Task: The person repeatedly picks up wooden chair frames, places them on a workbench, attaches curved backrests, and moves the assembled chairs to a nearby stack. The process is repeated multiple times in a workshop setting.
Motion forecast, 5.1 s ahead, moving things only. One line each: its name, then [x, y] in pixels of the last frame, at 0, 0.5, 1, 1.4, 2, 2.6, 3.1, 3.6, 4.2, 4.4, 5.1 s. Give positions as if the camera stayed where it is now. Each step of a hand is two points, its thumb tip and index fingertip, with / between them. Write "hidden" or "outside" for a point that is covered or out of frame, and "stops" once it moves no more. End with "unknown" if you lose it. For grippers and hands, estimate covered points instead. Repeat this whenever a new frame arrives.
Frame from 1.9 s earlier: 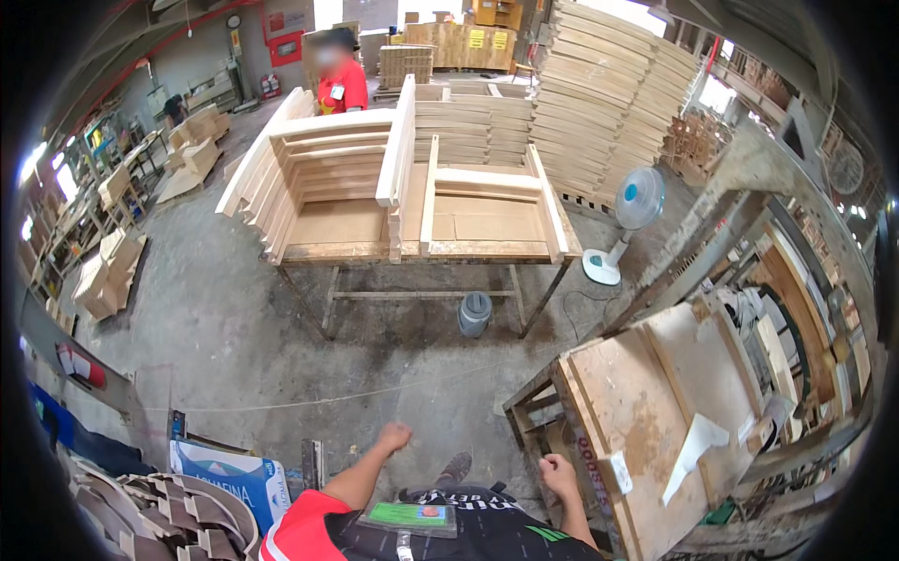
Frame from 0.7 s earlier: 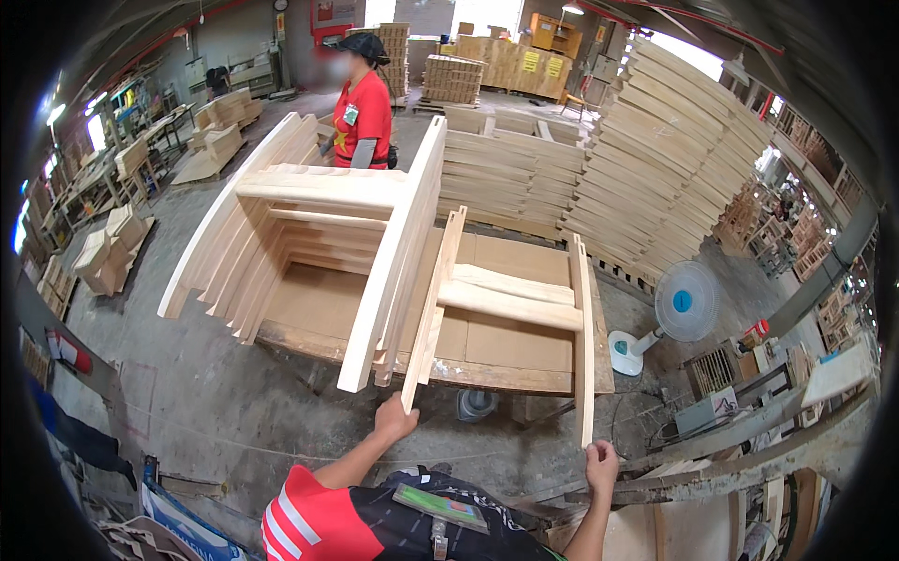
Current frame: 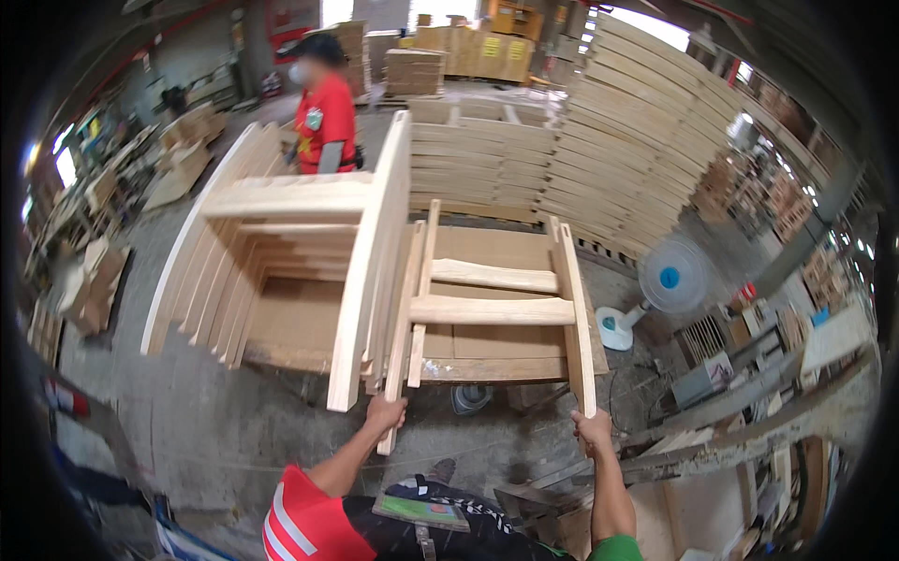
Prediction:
H-shaped wooden chair frame: [492, 310] [553, 380] outside outside outside stops
left hand: [408, 400]/[406, 406] [420, 420]/[417, 421] [424, 537]/[416, 534] outside outside outside unknown
right hand: [573, 412]/[579, 415] [575, 531]/[597, 525] outside outside outside unknown

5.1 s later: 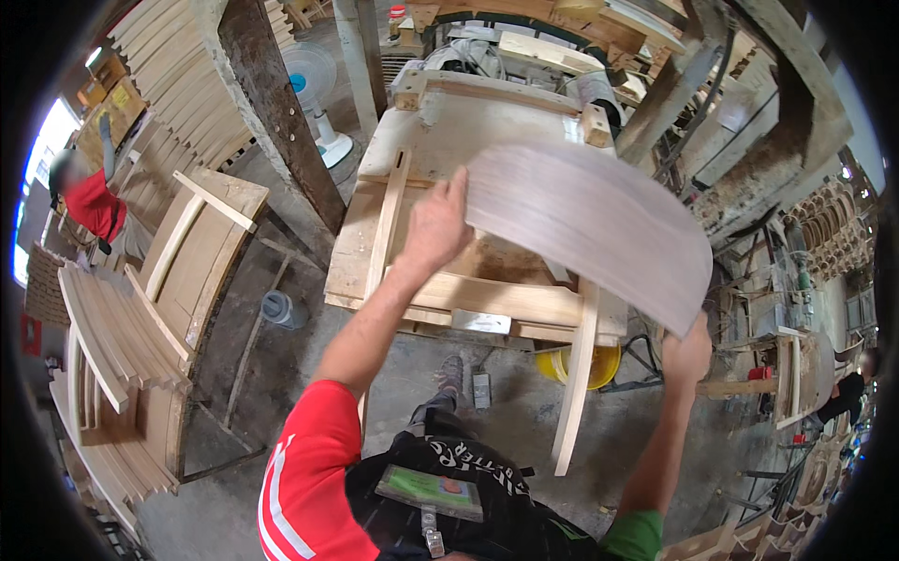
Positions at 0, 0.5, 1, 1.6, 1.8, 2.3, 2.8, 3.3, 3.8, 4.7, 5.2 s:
H-shaped wooden chair frame: [492, 299] [492, 299] [492, 299] [492, 299] [492, 299] [492, 299] [492, 299] [492, 299] [479, 303] [501, 186] [501, 163]
curved dark wooden backrest: [590, 224] [506, 114] [501, 135] [504, 139] [508, 145] [514, 147] [509, 141] [504, 124] [502, 128] [518, 59] [497, 44]
left hand: [458, 222]/[457, 168] [398, 131]/[388, 98] [396, 150]/[385, 115] [396, 143]/[395, 103] [395, 143]/[388, 104] [397, 148]/[391, 106] [395, 153]/[393, 106] [398, 148]/[395, 111] [338, 389]/[365, 409] [377, 261]/[383, 284] [383, 227]/[387, 254]
right hand: [679, 327]/[690, 306] [613, 177]/[625, 164] [606, 184]/[618, 175] [604, 177]/[615, 165] [599, 178]/[614, 168] [598, 189]/[599, 192] [636, 178]/[644, 167] [602, 140]/[625, 132] [557, 438]/[556, 441] [589, 320]/[585, 327] [585, 292]/[582, 302]

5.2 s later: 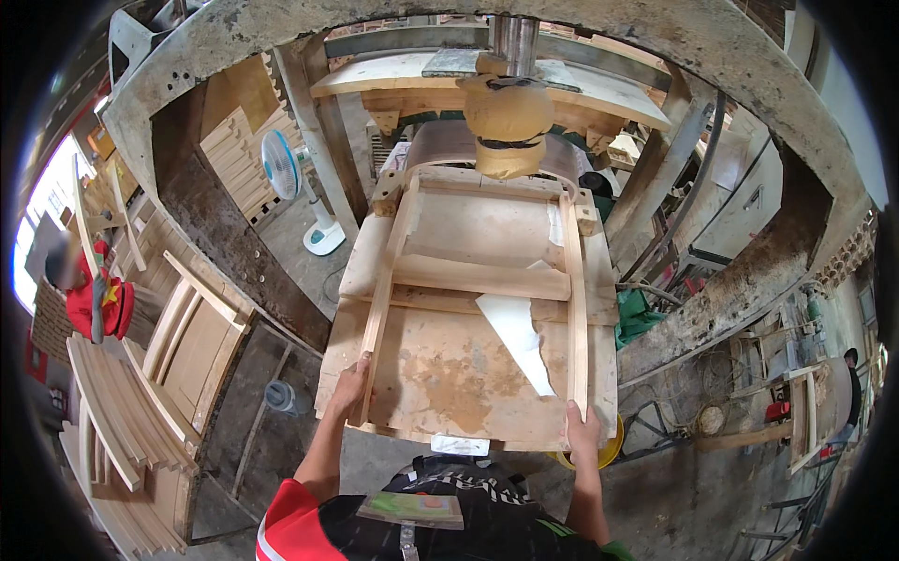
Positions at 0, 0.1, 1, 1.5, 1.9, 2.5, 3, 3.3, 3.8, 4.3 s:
curved dark wooden backrest: [471, 144] [472, 145] [477, 156] [484, 162] [482, 163] [484, 168] stops

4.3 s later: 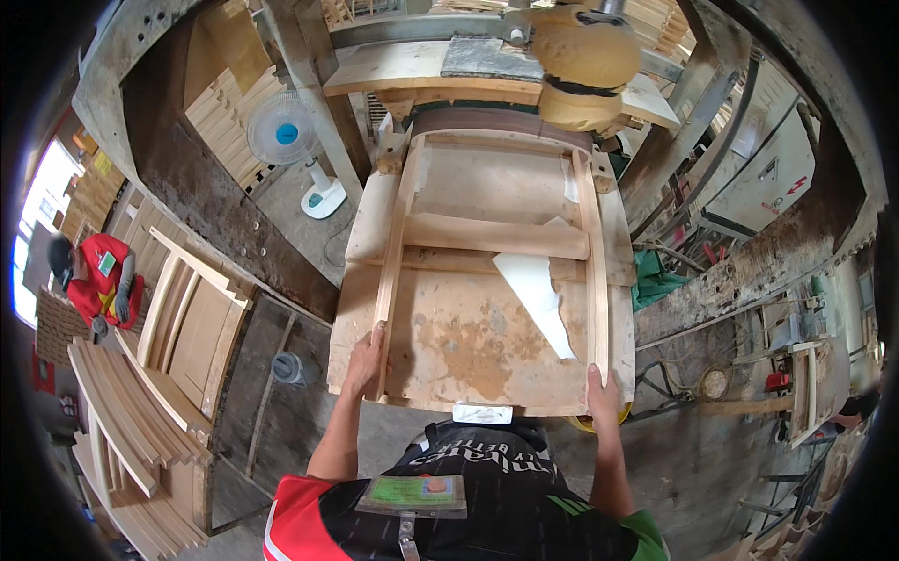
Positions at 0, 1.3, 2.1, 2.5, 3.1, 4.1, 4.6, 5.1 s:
H-shaped wooden chair frame: [496, 237] [498, 233] [500, 234] [494, 252] [519, 285] [497, 324] [496, 392] [562, 503]
curved dark wooden backrest: [501, 122] [529, 126] [513, 124] [516, 127] [551, 139] [509, 168] [463, 229] [613, 422]
left hand: [380, 322]/[389, 342] [365, 344]/[382, 362] [358, 336]/[381, 357] [318, 346]/[353, 371] [321, 407]/[343, 413] [392, 286]/[391, 290] [369, 386]/[367, 389] [469, 491]/[454, 463]
right hand: [593, 364]/[594, 371] [600, 370]/[585, 369] [602, 368]/[585, 367] [603, 402]/[584, 400] [599, 440]/[584, 437] [556, 437]/[564, 436] [564, 460]/[571, 456] [586, 528]/[586, 524]

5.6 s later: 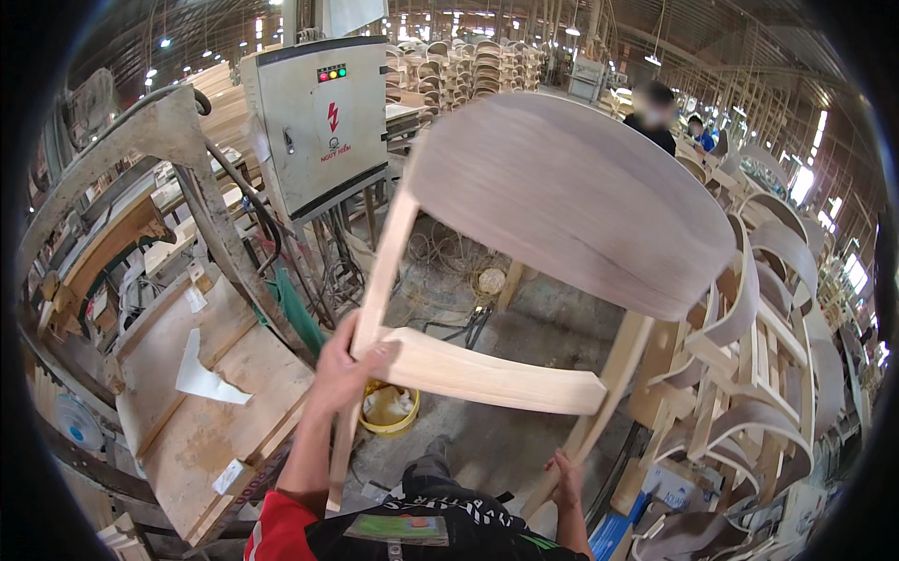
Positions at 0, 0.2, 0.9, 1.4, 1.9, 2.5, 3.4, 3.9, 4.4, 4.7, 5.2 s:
H-shaped wooden chair frame: [489, 376] [526, 323] [545, 206] [552, 158] [542, 145] [538, 155] hidden hidden hidden hidden hidden
curved dark wooden backrest: [569, 196] [587, 181] [564, 119] [568, 97] [559, 94] [555, 109] hidden hidden hidden hidden hidden
left hand: [387, 351]/[369, 318] [431, 365]/[417, 348] [462, 267]/[452, 271] [489, 202]/[480, 206] [495, 183]/[488, 189] [468, 216]/[459, 221] [534, 428]/[542, 426] [510, 499]/[519, 491] outside outside outside
right hand: [556, 452]/[557, 450] [584, 433]/[587, 434] [584, 329]/[587, 334] [581, 247]/[585, 251] [576, 222]/[581, 227] [568, 230]/[571, 239] [416, 337]/[419, 338] [435, 428]/[435, 425] [394, 498]/[395, 495] [352, 549]/[355, 545] outside

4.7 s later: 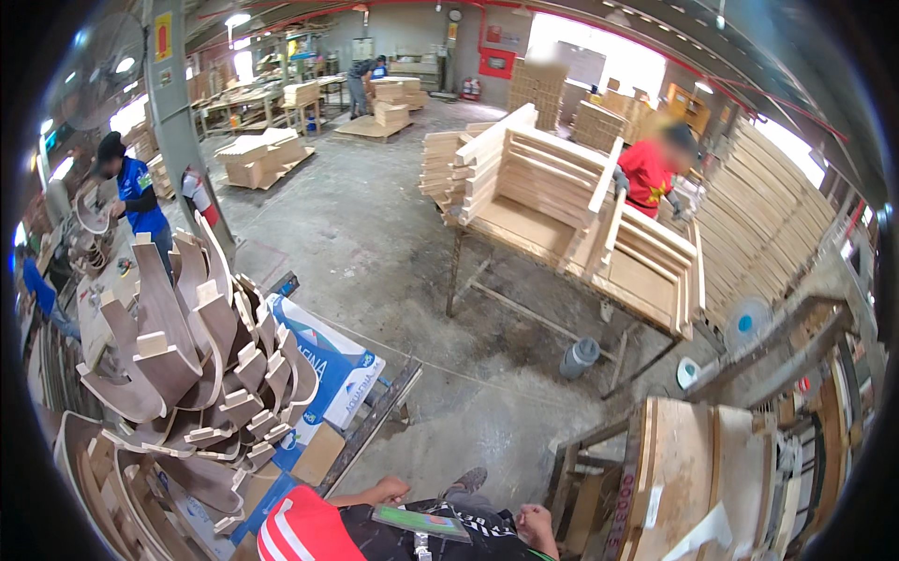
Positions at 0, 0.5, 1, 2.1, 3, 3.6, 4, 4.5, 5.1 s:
H-shaped wooden chair frame: [558, 144] [558, 144] [558, 144] [548, 162] [594, 454] [671, 516] [667, 513] [658, 545] outside
left hand: [410, 485]/[405, 494] [467, 346]/[467, 351] [464, 146]/[452, 140] [462, 184]/[458, 189] [530, 377]/[525, 373] [645, 444]/[637, 441] [641, 442]/[635, 439] [625, 522]/[629, 519] outside
right hand: [517, 501]/[515, 506] [578, 343]/[575, 345] [613, 210]/[617, 215] [590, 242]/[593, 242] [488, 552]/outside outside outside [438, 557]/outside [124, 464]/[106, 436]

